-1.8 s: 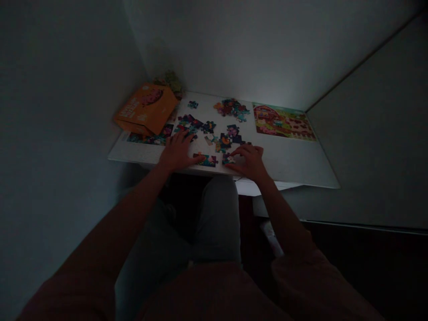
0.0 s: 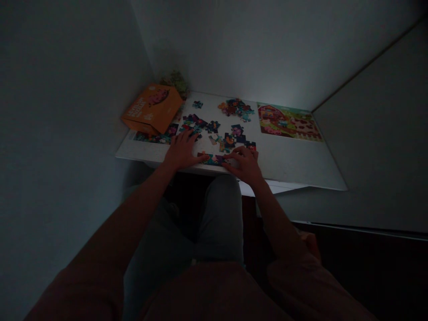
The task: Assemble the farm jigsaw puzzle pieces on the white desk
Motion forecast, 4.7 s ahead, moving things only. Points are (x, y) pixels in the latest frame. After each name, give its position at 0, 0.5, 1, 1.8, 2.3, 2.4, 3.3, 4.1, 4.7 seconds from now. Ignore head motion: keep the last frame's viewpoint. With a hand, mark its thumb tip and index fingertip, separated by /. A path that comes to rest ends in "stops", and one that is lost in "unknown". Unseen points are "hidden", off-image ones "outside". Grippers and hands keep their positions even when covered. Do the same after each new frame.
beige and white puzzle piece: (215, 139) (215, 139) (214, 140) (224, 148) (232, 159) (231, 160) (231, 161) (234, 163) (234, 163)
right hand: (223, 163)/(220, 158) (221, 150)/(226, 143) (211, 144)/(214, 136) (228, 143)/(224, 136) (235, 160)/(230, 156) (233, 164)/(228, 158) (234, 167)/(228, 162) (231, 155)/(227, 147) (197, 124)/(204, 123)

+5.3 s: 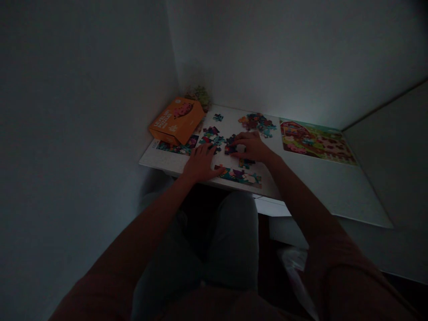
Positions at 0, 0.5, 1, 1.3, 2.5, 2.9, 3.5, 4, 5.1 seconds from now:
pink and purple puzzle piece: (258, 145) (258, 145) (258, 145) (261, 145) (271, 144) (272, 145) (274, 146) hidden hidden
dark puzzle piece with orange figure: (250, 155) (250, 155) (250, 155) (250, 155) (250, 155) (250, 154) (274, 128) (264, 139) (258, 145)
left hand: (224, 168)/(218, 148) (224, 167)/(218, 146) (222, 165)/(219, 146) (223, 165)/(218, 146) (222, 165)/(216, 147) (222, 165)/(216, 146) (222, 165)/(216, 146) (223, 166)/(218, 149) (220, 145)/(208, 137)
right hand: (232, 151)/(231, 146) (237, 149)/(231, 141) (260, 142)/(252, 138) (244, 146)/(237, 140) (270, 146)/(271, 140) (249, 164)/(248, 152) (266, 136)/(267, 124) (261, 146)/(261, 140) (259, 147)/(257, 147)

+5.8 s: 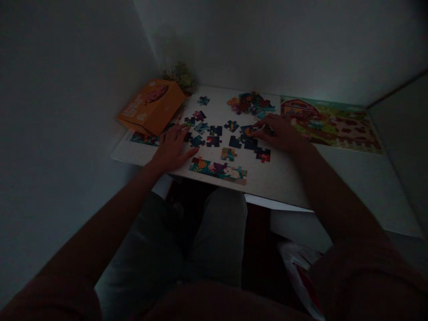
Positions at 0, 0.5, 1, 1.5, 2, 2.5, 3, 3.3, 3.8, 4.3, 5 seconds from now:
tan and teal puzzle piece: (229, 154) (229, 154) (229, 154) (229, 154) (229, 154) (229, 154) (229, 154) (229, 154) (229, 151) (232, 153) (257, 167)

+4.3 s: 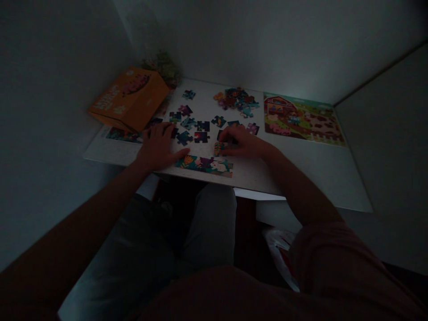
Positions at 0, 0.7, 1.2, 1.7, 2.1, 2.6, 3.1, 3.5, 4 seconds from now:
tan and teal puzzle piece: (220, 149) (245, 162) (238, 168) (235, 169) (234, 169) (239, 170) stops
left hand: (186, 147)/(176, 124) (188, 147)/(178, 124) (187, 145)/(177, 124) (189, 146)/(177, 124) (189, 145)/(178, 122) (183, 139)/(176, 123) (176, 139)/(175, 126) stops
right hand: (221, 154)/(217, 142) (248, 157)/(250, 154) (240, 164)/(237, 159) (233, 182)/(225, 170) (233, 181)/(227, 166) (258, 157)/(256, 146) (251, 156)/(250, 143) (252, 155)/(252, 145) (243, 164)/(250, 143)

